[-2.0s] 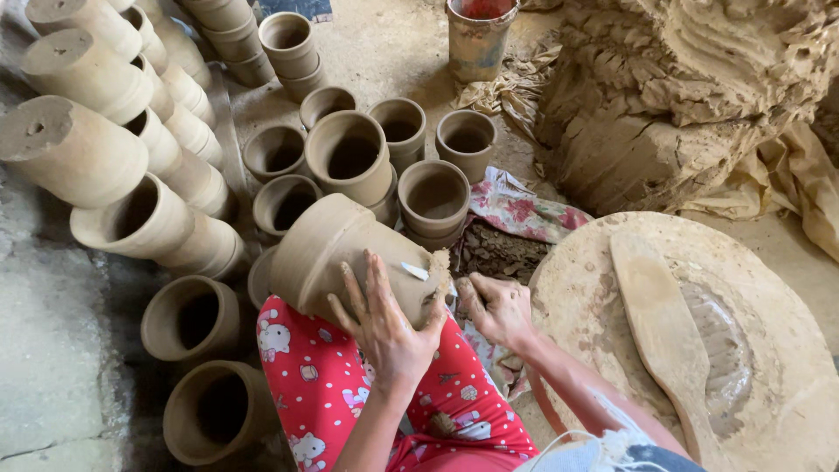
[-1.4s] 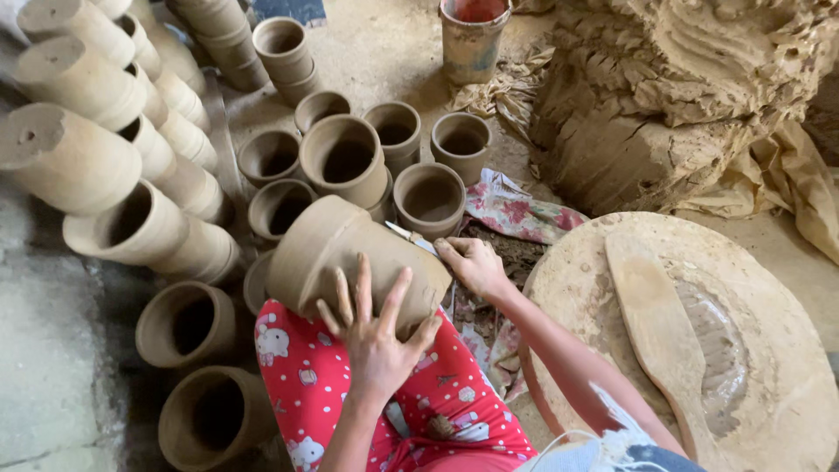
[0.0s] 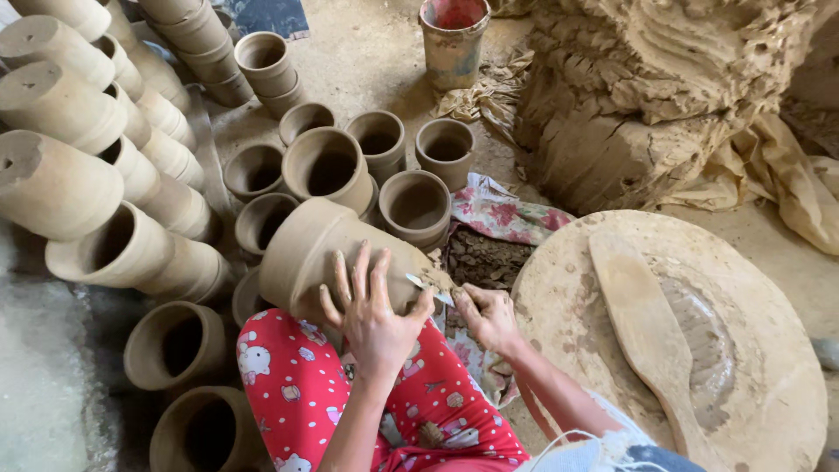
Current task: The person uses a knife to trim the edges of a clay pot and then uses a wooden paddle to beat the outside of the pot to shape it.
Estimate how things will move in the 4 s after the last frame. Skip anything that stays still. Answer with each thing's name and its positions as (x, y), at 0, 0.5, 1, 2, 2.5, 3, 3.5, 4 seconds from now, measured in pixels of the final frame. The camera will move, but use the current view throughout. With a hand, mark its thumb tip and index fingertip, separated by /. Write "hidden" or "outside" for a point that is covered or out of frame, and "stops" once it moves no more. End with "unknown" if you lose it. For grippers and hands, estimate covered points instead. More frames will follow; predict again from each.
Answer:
unfired clay flower pot: (343, 266) (353, 268) (350, 268) (371, 268) (362, 277) (353, 281) stops
small metal knife: (434, 291) (422, 249) (423, 308) (467, 247) (450, 249) (412, 252) (432, 272) (433, 242)
left hand: (428, 293)/(387, 255) (438, 312)/(404, 259) (436, 306)/(360, 249) (340, 291)/(275, 255) (350, 279)/(295, 240) (435, 327)/(399, 290) (437, 313)/(406, 281) (436, 321)/(400, 284)
right hand: (460, 292)/(461, 295) (441, 254)/(443, 251) (458, 300)/(468, 311) (498, 252)/(471, 257) (465, 258)/(448, 281) (430, 258)/(432, 254) (459, 283)/(462, 282) (452, 249)/(454, 254)

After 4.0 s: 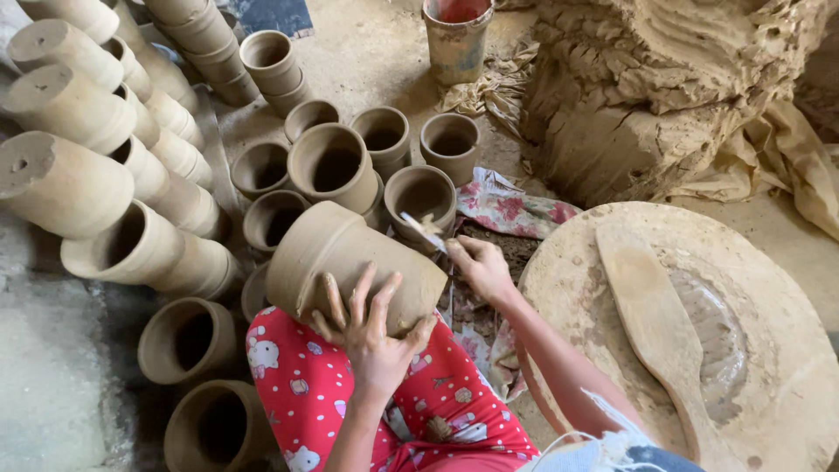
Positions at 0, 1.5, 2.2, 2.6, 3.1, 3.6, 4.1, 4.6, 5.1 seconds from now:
unfired clay flower pot: (353, 270) (355, 270) (358, 267) (359, 268) (356, 267) (350, 270) (369, 276) (354, 285) (348, 278)
small metal knife: (431, 236) (427, 264) (445, 257) (435, 247) (425, 295) (426, 263) (452, 246) (428, 246) (412, 257)
left hand: (433, 313)/(397, 277) (437, 306)/(369, 258) (443, 313)/(379, 259) (443, 316)/(377, 260) (439, 306)/(357, 253) (436, 312)/(366, 261) (339, 285)/(274, 248) (388, 314)/(331, 265) (426, 306)/(380, 277)
right hand: (450, 242)/(452, 248) (453, 271)/(462, 271) (472, 268)/(482, 283) (455, 255)/(463, 254) (458, 292)/(460, 293) (453, 273)/(463, 282) (464, 266)/(453, 257) (447, 261)/(441, 262) (439, 264)/(439, 249)

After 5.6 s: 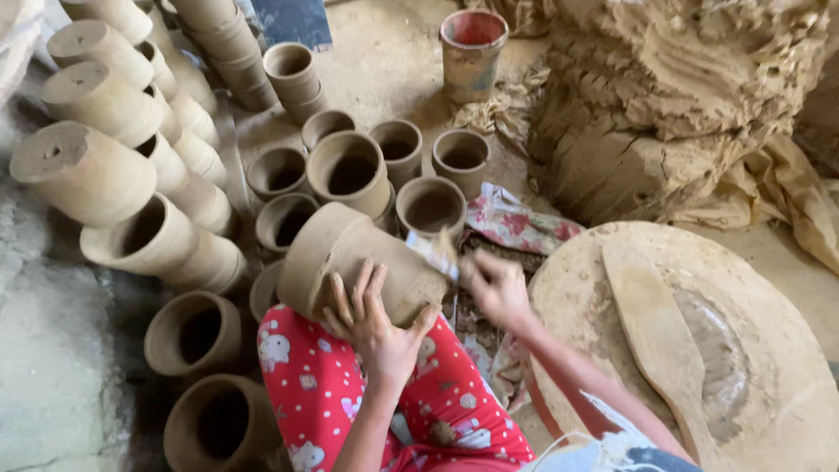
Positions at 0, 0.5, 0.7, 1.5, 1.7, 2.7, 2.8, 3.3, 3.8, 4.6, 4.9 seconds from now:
unfired clay flower pot: (361, 273) (360, 267) (358, 264) (364, 264) (365, 263) (366, 260) (373, 260) (381, 285) (376, 294) (373, 292) (371, 315)
small metal knife: (437, 254) (432, 260) (436, 267) (432, 256) (435, 266) (430, 293) (444, 273) hidden hidden hidden hidden
left hand: (437, 304)/(380, 267) (433, 306)/(380, 270) (430, 302)/(378, 265) (439, 303)/(388, 263) (443, 294)/(389, 259) (454, 302)/(377, 255) (407, 303)/(373, 254) (350, 317)/(354, 291) (332, 282)/(345, 267) (310, 310)/(324, 279) (278, 312)/(312, 290)
right hand: (464, 266)/(460, 267) (455, 268)/(465, 255) (464, 280)/(465, 272) (459, 267)/(464, 266) (464, 278)/(466, 271) (466, 298)/(465, 291) (474, 281)/(469, 272) (466, 307)/(475, 287) (456, 314)/(454, 292) (504, 309)/(519, 263) (633, 384)/(676, 330)

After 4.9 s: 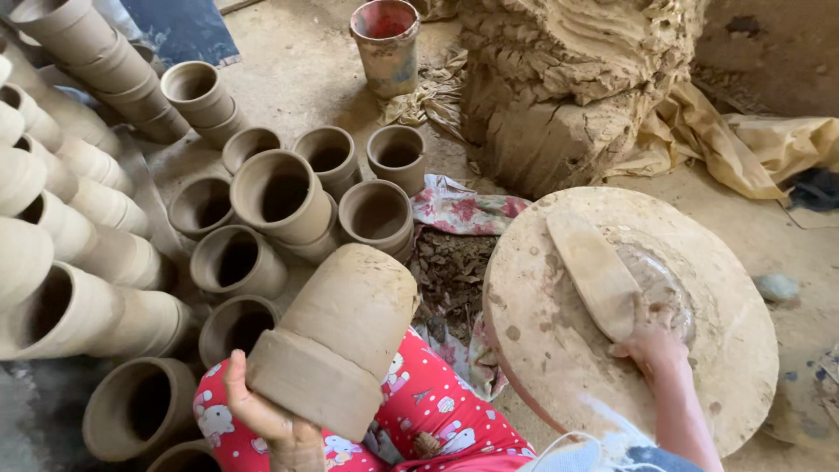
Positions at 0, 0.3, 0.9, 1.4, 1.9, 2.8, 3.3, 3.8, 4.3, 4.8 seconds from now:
unfired clay flower pot: (338, 338) (354, 328) (353, 318) (361, 332) (357, 323) (351, 318) (353, 318) (361, 326) (371, 313) (356, 329)
wooden paddle: (608, 291) (642, 287) (547, 265) (502, 157) (397, 175) (433, 200) (398, 169) (458, 152) (552, 171) (449, 300)
left hand: (237, 356)/(272, 326) (353, 394)/(351, 349) (299, 357)/(316, 325) (378, 389)/(384, 345) (365, 359)/(367, 316) (345, 364)/(350, 322) (351, 358)/(361, 318) (358, 368)/(373, 324) (382, 361)/(390, 324) (368, 357)/(372, 322)
right hand: (610, 350)/(640, 290) (643, 337)/(671, 310) (554, 341)/(568, 284) (487, 265)/(524, 181) (439, 268)/(422, 196) (475, 265)/(479, 189) (438, 245)/(456, 175) (524, 252)/(510, 175) (544, 296)/(536, 221) (533, 357)/(498, 295)

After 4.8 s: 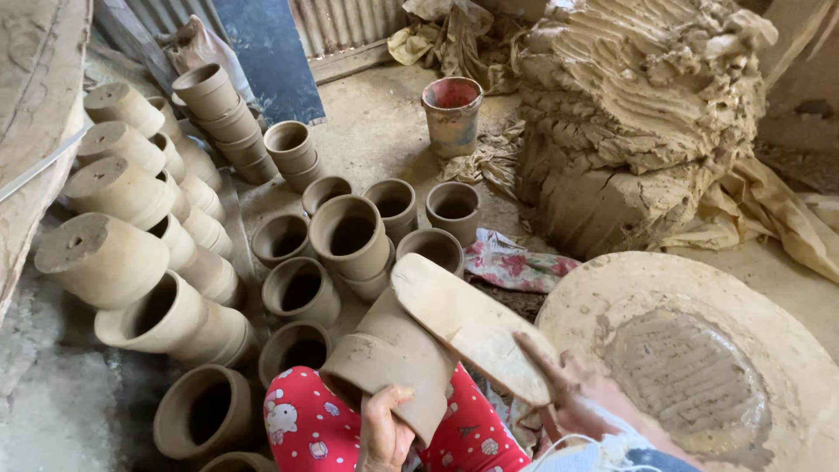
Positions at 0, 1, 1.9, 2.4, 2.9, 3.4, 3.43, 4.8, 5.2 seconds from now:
unfired clay flower pot: (393, 361) (404, 359) (390, 357) (401, 356) (390, 354) (378, 352) (381, 349) (401, 338) (381, 334)
wooden paddle: (485, 338) (500, 300) (478, 303) (491, 256) (481, 324) (472, 327) (474, 318) (543, 263) (474, 315)
left hand: (403, 389)/(408, 355) (406, 399)/(406, 353) (413, 405)/(409, 361) (385, 400)/(396, 356) (371, 377)/(377, 343) (387, 377)/(392, 347) (397, 385)/(397, 351) (380, 368)/(382, 337) (342, 352)/(359, 335)
right hand: (564, 408)/(531, 341) (578, 354)/(538, 295) (544, 379)/(524, 307) (574, 338)/(537, 272) (547, 359)/(527, 311) (541, 387)/(511, 314) (543, 385)/(512, 314) (563, 373)/(534, 308) (545, 387)/(519, 325)

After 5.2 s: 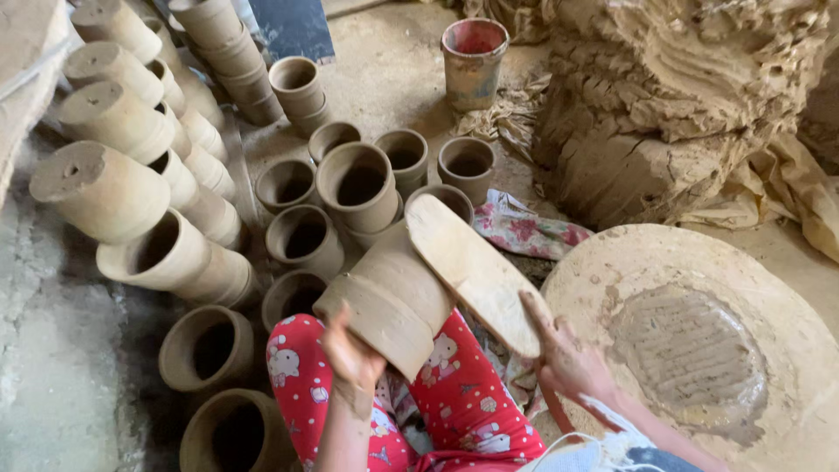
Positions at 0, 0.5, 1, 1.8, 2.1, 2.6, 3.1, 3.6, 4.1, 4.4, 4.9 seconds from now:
unfired clay flower pot: (391, 296) (415, 315) (405, 322) (389, 308) (413, 316) (421, 312) (402, 318) (399, 295) (410, 314) (406, 331) (406, 317)
wooden paddle: (485, 285) (607, 192) (495, 290) (485, 287) (528, 210) (606, 207) (498, 287) (498, 263) (533, 202) (497, 295) (510, 261)
left hand: (351, 311)/(368, 295) (418, 360)/(424, 325) (407, 348)/(416, 314) (416, 348)/(413, 316) (400, 369)/(412, 332) (409, 350)/(419, 318) (381, 336)/(383, 304) (347, 296)/(356, 278) (397, 366)/(404, 326) (397, 359)/(406, 322) (364, 336)/(366, 304)
right hand: (551, 359)/(530, 296) (588, 321)/(563, 254) (574, 351)/(538, 289) (547, 353)/(525, 291) (600, 303)/(603, 239) (587, 299)/(632, 246) (580, 352)/(548, 295) (556, 355)/(546, 289) (599, 305)/(575, 253) (579, 321)/(554, 269) (556, 350)/(544, 285)

